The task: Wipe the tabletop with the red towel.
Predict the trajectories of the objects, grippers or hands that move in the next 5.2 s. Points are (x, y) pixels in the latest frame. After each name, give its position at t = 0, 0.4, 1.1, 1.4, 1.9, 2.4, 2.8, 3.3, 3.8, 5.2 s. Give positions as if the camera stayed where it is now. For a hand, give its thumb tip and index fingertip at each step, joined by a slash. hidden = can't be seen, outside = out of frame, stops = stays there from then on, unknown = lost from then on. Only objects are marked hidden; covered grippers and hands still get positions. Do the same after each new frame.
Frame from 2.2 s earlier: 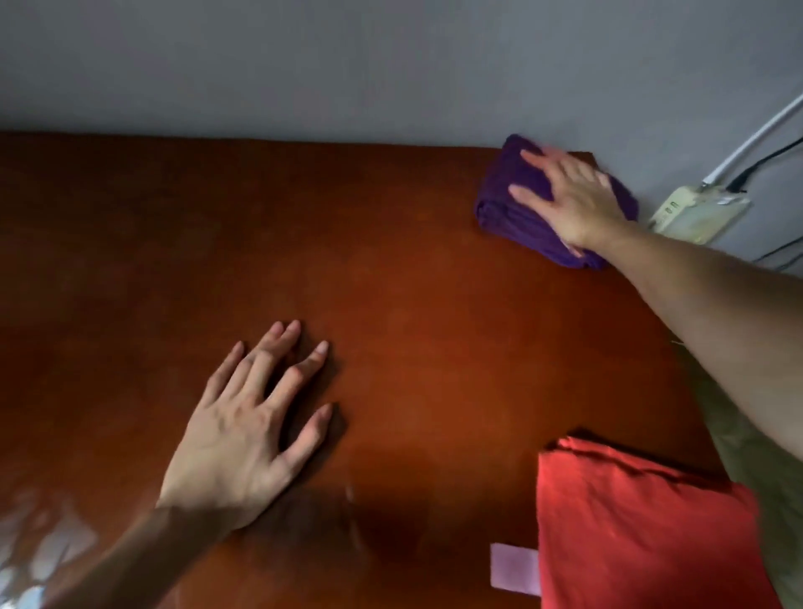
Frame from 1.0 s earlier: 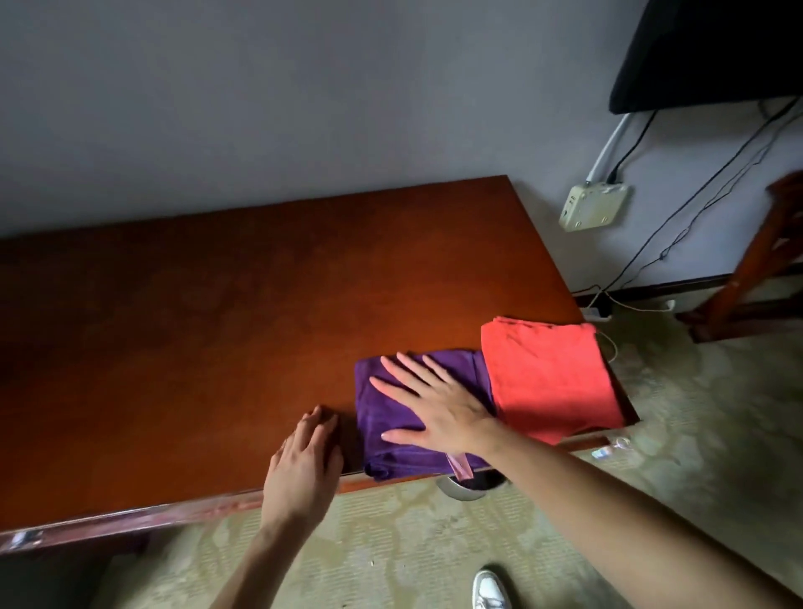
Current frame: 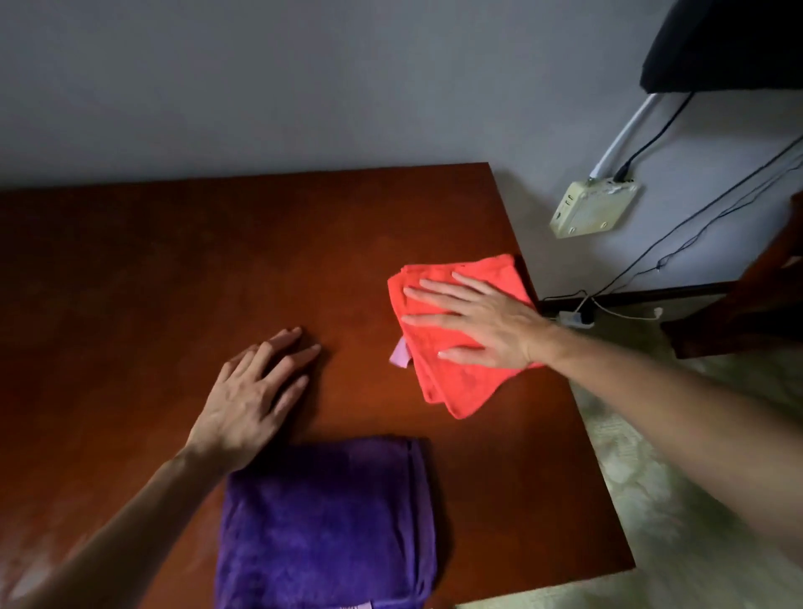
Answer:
red towel: (464, 329) (454, 195) (375, 340) (372, 367) (356, 226) (341, 214) (279, 345) (264, 321) (258, 201) (164, 350)
left hand: (300, 380)/(317, 349) (292, 378)/(314, 342) (271, 375)/(272, 354) (186, 406)/(190, 366) (185, 400)/(200, 358) (185, 397)/(199, 356) (138, 403)/(137, 386) (17, 436)/(45, 388) (22, 431)/(48, 386) outside
right hand: (437, 344)/(408, 307) (415, 202)/(403, 179) (319, 350)/(329, 299) (310, 400)/(305, 342) (309, 243)/(299, 211) (285, 215)/(292, 180) (201, 373)/(201, 319) (201, 354)/(177, 316) (197, 215)/(193, 186) (83, 386)/(54, 347)

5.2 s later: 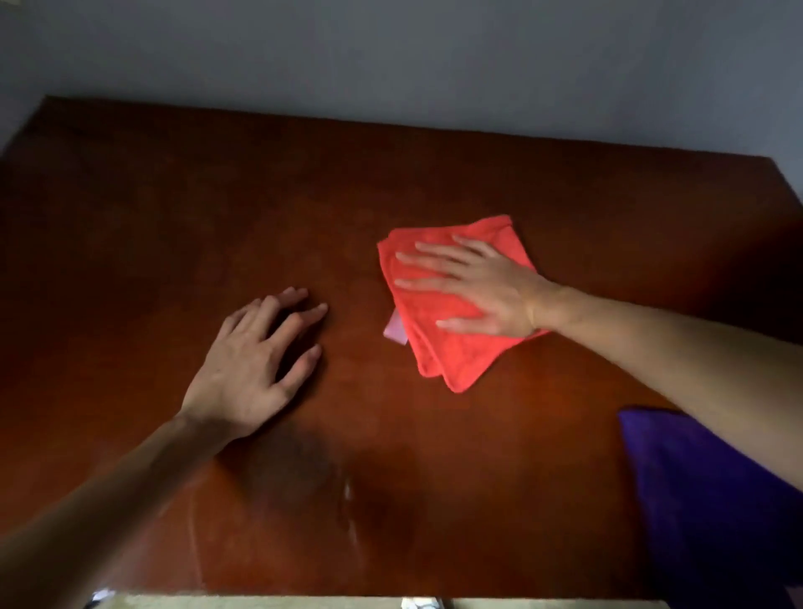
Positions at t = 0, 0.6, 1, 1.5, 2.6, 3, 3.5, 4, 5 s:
red towel: (462, 298) (441, 163) (402, 339) (340, 488) (339, 188) (205, 490) (214, 388) (247, 156) (17, 532)
left hand: (315, 349)/(322, 311) (316, 347)/(324, 307) (277, 335)/(273, 307) (169, 373)/(182, 324) (171, 360)/(188, 322) (63, 352)/(87, 319) (27, 369)/(60, 326) (34, 367)/(67, 328) outside
right hand: (436, 318)/(402, 275) (399, 158)/(404, 126) (344, 349)/(354, 288) (297, 517)/(267, 443) (287, 182)/(302, 146) (134, 516)/(152, 425) (188, 412)/(152, 361) (207, 165)/(204, 135) outside

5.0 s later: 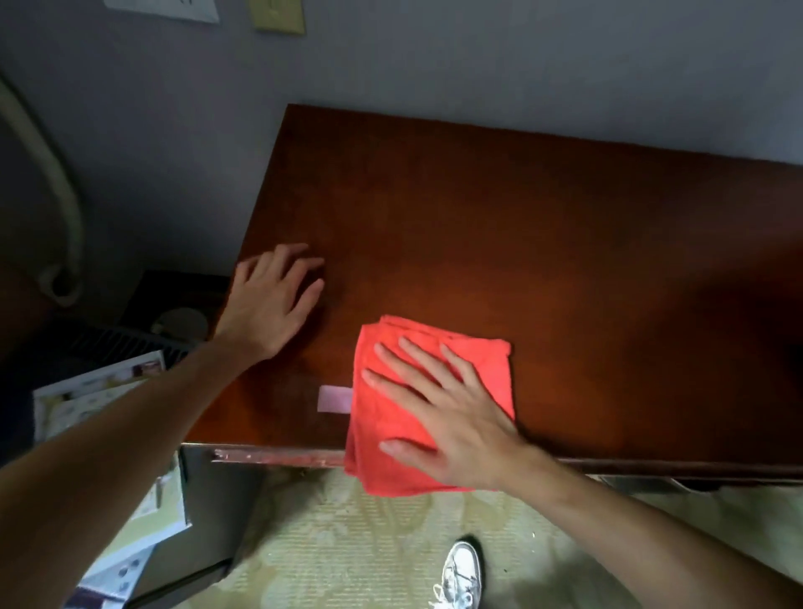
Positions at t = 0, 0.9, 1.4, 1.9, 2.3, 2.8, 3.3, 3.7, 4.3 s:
red towel: (430, 407) (386, 144) (376, 165) (286, 393) (287, 327) (320, 167) (327, 164) (328, 175) (326, 36)
left hand: (317, 282)/(315, 267) (295, 277)/(300, 255) (292, 270)/(290, 245) (208, 285)/(220, 285) (177, 277)/(189, 286) (217, 211)/(216, 217) (279, 114)/(280, 113) (318, 145)/(312, 104) (286, 56)/(285, 17)
right hand: (386, 440)/(371, 369) (359, 154)/(346, 131) (339, 158)/(348, 130) (235, 411)/(242, 344) (259, 347)/(235, 303) (288, 174)/(278, 147) (294, 162)/(296, 127) (339, 141)/(364, 122) (344, 74)/(369, 39)

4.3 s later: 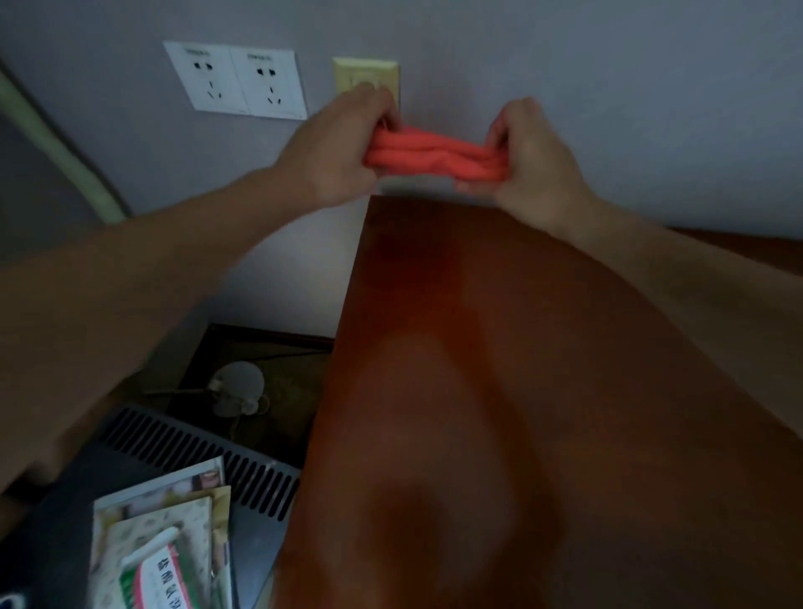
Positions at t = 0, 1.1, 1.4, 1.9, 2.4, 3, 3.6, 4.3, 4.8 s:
red towel: (438, 154) (419, 250) (382, 459) (419, 561) (473, 261) (518, 332) (608, 608) (616, 261) (684, 435)
left hand: (389, 180)/(391, 135) (320, 300)/(322, 298) (303, 362)/(306, 363) (332, 451)/(333, 437) (407, 440)/(407, 398) (409, 440)/(408, 399) (492, 462)/(480, 427) (515, 463)/(508, 412) (526, 468)/(514, 413)
right hand: (455, 196)/(488, 154) (374, 257)/(388, 217) (316, 480)/(339, 399) (378, 596)/(354, 507) (441, 271)/(435, 232) (479, 336)/(496, 288) outside/(548, 540) (587, 262)/(580, 226) (648, 428)/(651, 368)

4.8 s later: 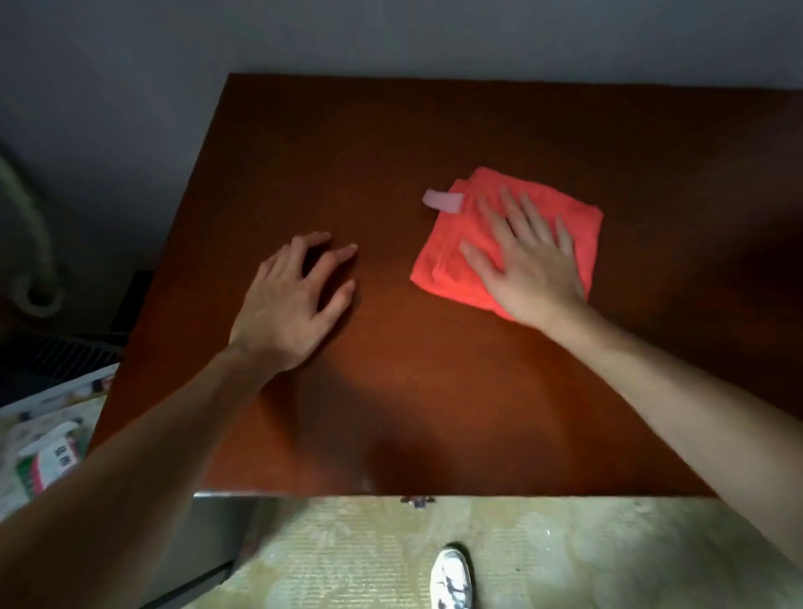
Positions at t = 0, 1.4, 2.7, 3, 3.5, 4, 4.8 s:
red towel: (508, 246) (599, 122) (684, 169) (687, 114) outside outside outside
left hand: (352, 282)/(351, 245) (509, 264)/(499, 233) (652, 262)/(625, 235) (650, 262)/(623, 233) (660, 266)/(620, 238) (798, 262)/(774, 243) outside/(772, 232)
right hand: (469, 238)/(484, 193) (570, 112)/(584, 84) (675, 175)/(643, 144) (666, 113)/(652, 84) (793, 220)/(766, 177) outside outside

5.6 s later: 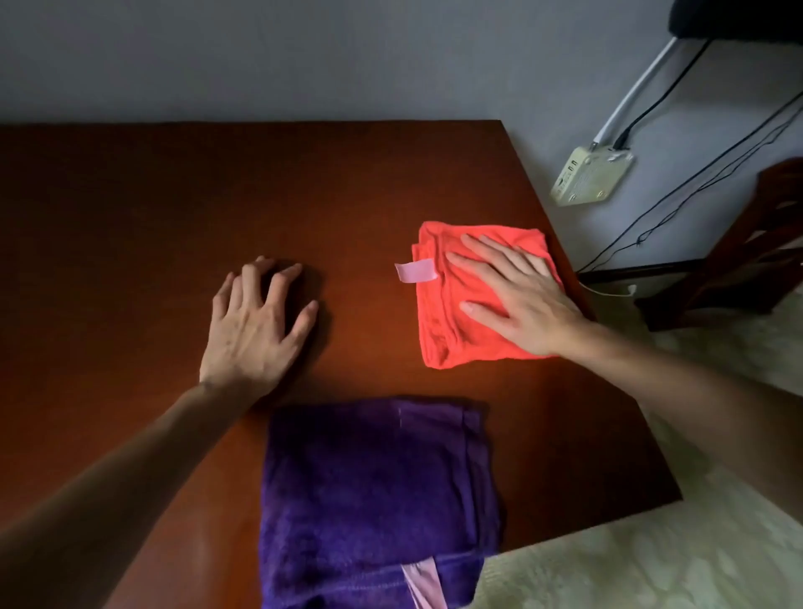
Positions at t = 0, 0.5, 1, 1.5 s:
red towel: (487, 294) (480, 162) (521, 270) (593, 464)
left hand: (312, 303)/(293, 273) (318, 303)/(299, 268) (315, 305)/(295, 273) (342, 483)/(339, 454)
right hand: (463, 303)/(453, 254) (458, 158)/(465, 129) (502, 268)/(510, 228) (565, 476)/(562, 413)

